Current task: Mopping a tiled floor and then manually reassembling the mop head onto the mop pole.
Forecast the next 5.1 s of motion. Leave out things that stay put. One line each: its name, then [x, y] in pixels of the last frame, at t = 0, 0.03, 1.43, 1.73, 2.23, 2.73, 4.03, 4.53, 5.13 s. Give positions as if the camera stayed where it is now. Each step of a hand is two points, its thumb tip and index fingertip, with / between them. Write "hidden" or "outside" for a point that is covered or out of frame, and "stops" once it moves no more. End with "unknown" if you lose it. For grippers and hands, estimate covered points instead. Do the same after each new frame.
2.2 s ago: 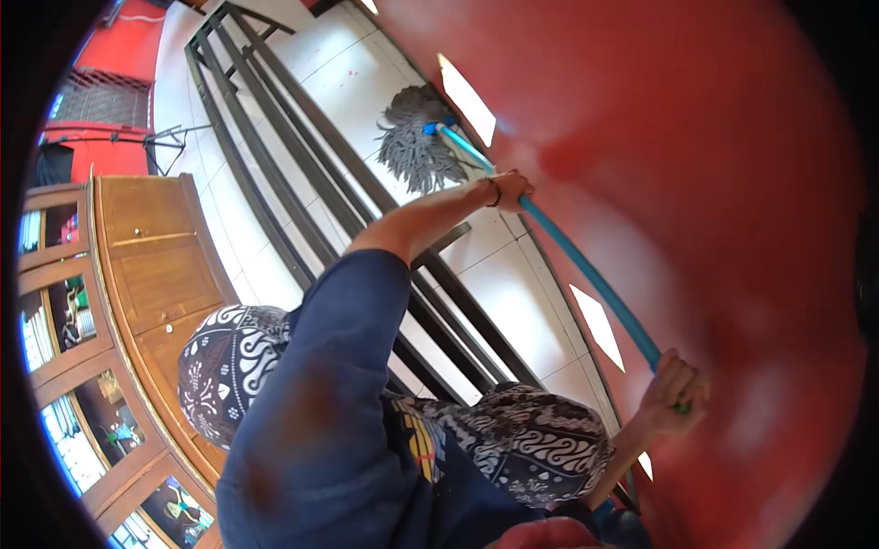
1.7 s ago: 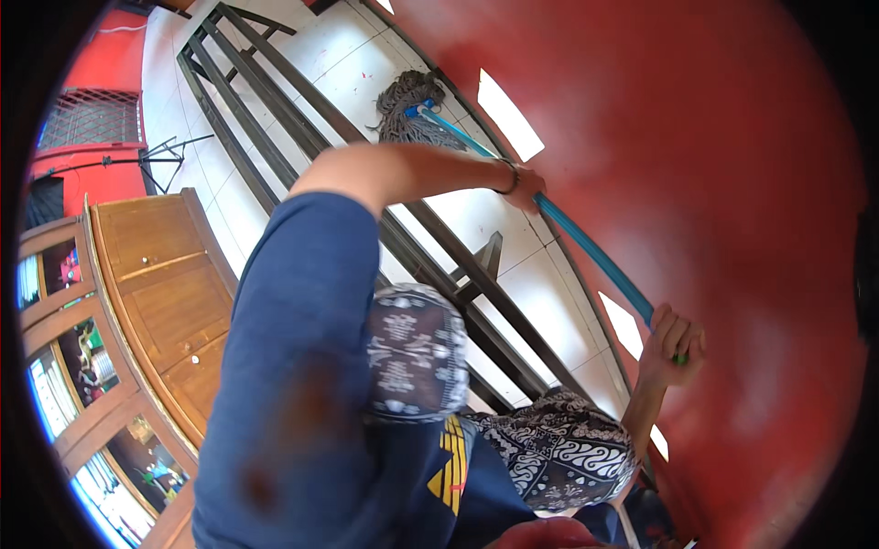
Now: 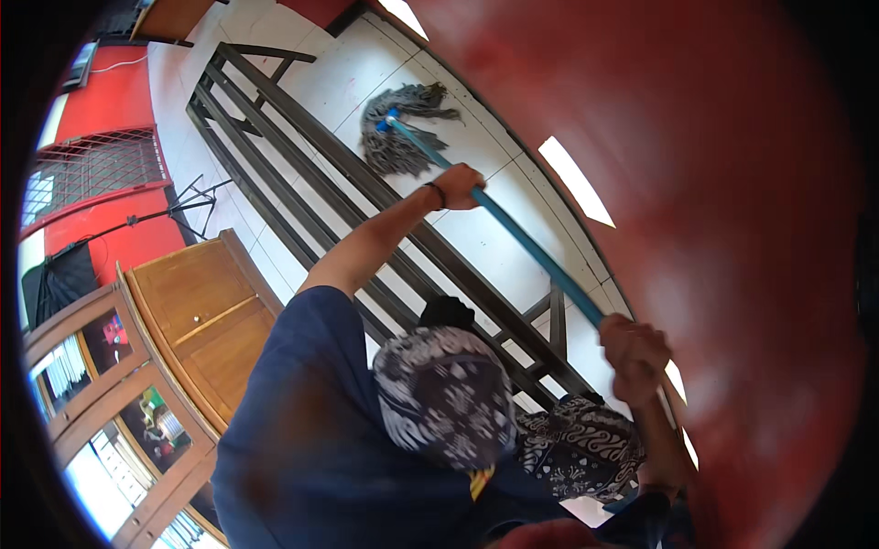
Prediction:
string mop with blue pole: [483, 199] [470, 190] [439, 174] [453, 186] [430, 185] [398, 189] [442, 178] [436, 188] [412, 211]
left hand: [482, 206]/[483, 198] [469, 196]/[469, 190] [468, 173]/[461, 166] [475, 181]/[472, 170] [446, 174]/[439, 166] [441, 181]/[429, 172] [455, 160]/[445, 154] [456, 170]/[446, 163] [447, 183]/[431, 175]
right hand: [636, 368]/[635, 378] [612, 351]/[613, 363] [637, 382]/[622, 394] [650, 372]/[630, 388] [572, 364]/[565, 379] [426, 428]/[486, 432] [595, 354]/[582, 368] [581, 395]/[579, 406] [484, 451]/[496, 445]

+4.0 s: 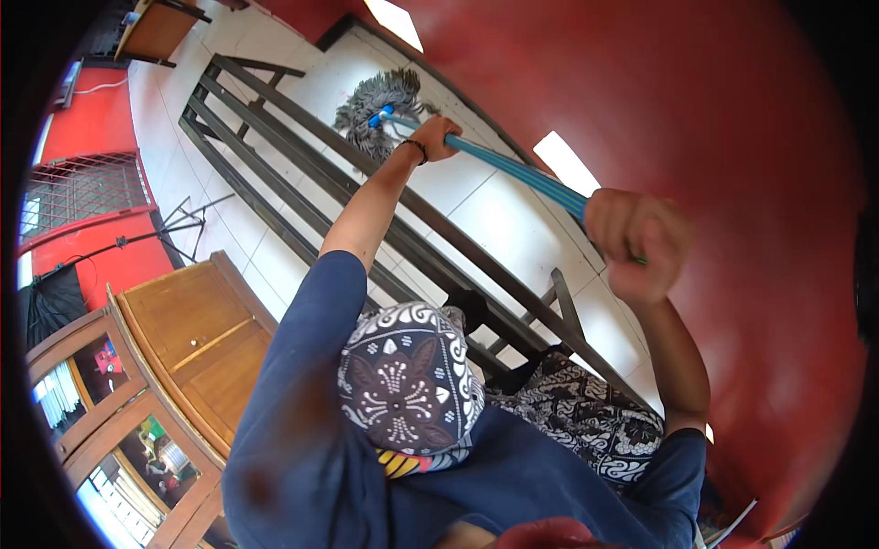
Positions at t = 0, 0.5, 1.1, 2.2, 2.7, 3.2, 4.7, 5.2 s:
string mop with blue pole: [463, 145] [462, 150] [439, 173] [516, 192] [570, 247] [441, 178] [341, 118] [342, 118]
left hand: [459, 147]/[449, 142] [462, 154]/[452, 148] [453, 168]/[438, 160] [548, 198]/[539, 187] [591, 256]/[577, 252] [466, 178]/[457, 175] [375, 136]/[377, 129] [371, 132]/[370, 126]
right hand: [661, 227]/[645, 264] [675, 236]/[664, 275] [604, 324]/[598, 339] [670, 517]/[677, 509] outside/[754, 540] [688, 377]/[682, 374] [356, 153]/[386, 191] [359, 167]/[384, 202]

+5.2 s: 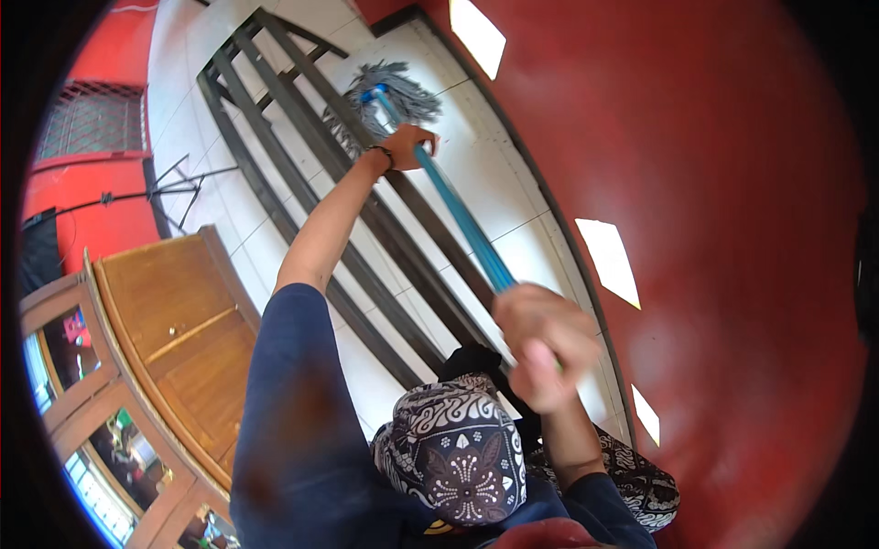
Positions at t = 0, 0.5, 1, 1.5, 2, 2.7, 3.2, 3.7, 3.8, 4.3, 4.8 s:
string mop with blue pole: [429, 165] [466, 185] [498, 237] [583, 251] [475, 174] [467, 163] [494, 182] [495, 180] [491, 173] [521, 191] [637, 316]
left hand: [429, 165]/[429, 157] [463, 189]/[459, 181] [497, 216]/[486, 207] [560, 242]/[558, 228] [453, 161]/[448, 152] [462, 165]/[462, 150] [482, 179]/[477, 168] [478, 168]/[473, 155] [478, 165]/[473, 153] [505, 186]/[498, 176] [620, 311]/[625, 303]
right hand: [536, 336]/[531, 357] [662, 433]/[631, 428] [662, 494]/[632, 481] [768, 442]/[738, 450] [647, 331]/[614, 361] [604, 340]/[593, 362] [693, 391]/[652, 410] [649, 354]/[622, 372] [646, 348]/[617, 368] [696, 395]/[665, 411] [769, 524]/[743, 531]

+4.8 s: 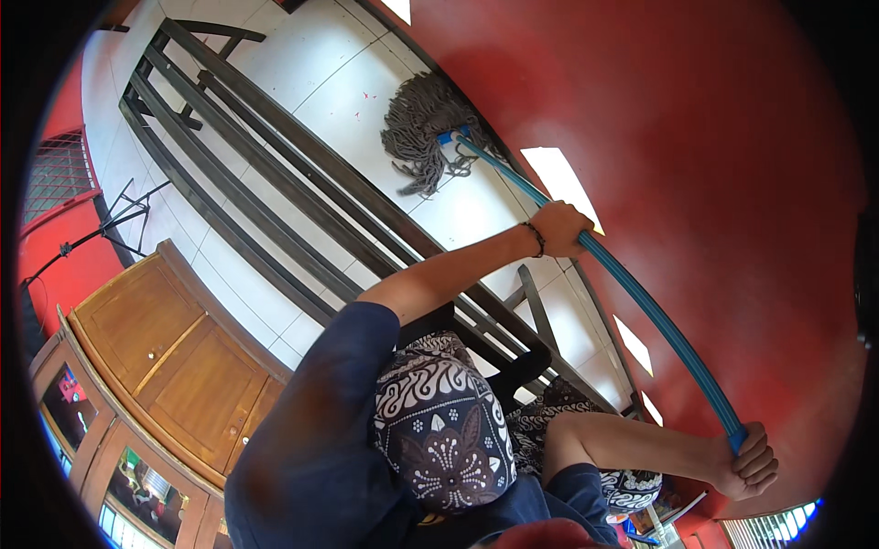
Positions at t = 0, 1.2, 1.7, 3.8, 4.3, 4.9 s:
string mop with blue pole: [591, 244] [598, 307] [418, 179] [444, 198] [451, 190] [456, 208]
left hand: [576, 241]/[581, 232] [586, 308]/[580, 302] [418, 160]/[407, 161] [455, 188]/[442, 184] [451, 166]/[441, 161] [443, 179]/[431, 177]

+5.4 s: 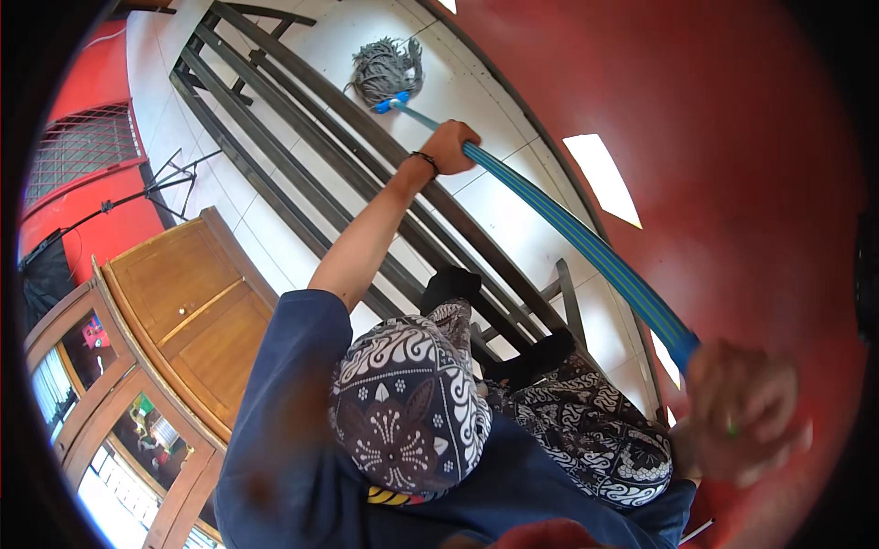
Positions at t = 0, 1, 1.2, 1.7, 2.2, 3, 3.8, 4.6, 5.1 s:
string mop with blue pole: [479, 156] [483, 157] [496, 157] [502, 163] [504, 170] [491, 154] [508, 152] [516, 165] [488, 163]
right hand: [808, 441]/[743, 425] [792, 383]/[731, 361] [824, 378]/[777, 357] [816, 362]/[769, 345] [800, 367]/[750, 343] [771, 349]/[713, 312] [796, 339]/[767, 280] [767, 324]/[735, 275] [714, 307]/[679, 279]

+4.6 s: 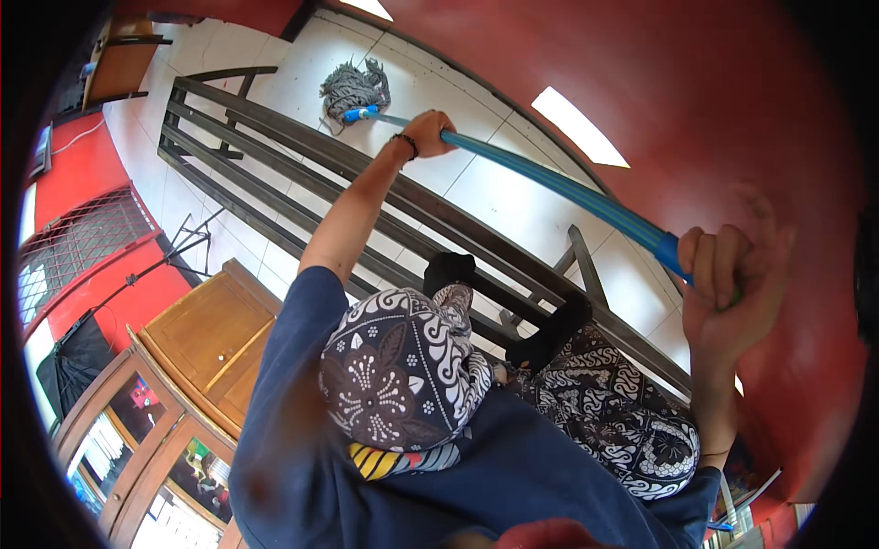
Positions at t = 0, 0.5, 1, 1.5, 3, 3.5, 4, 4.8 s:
string mop with blue pole: [460, 141] [435, 149] [426, 141] [457, 170] [386, 50] [393, 45] [415, 72] [278, 49]
left hand: [452, 147]/[446, 143] [429, 148]/[427, 143] [425, 143]/[425, 134] [477, 176]/[474, 171] [411, 108]/[399, 71] [353, 373]/[346, 364] [352, 395]/[353, 393] [256, 183]/[248, 170]
right hand: [788, 236]/[728, 183] [710, 229]/[655, 206] [678, 223]/[632, 224] unknown

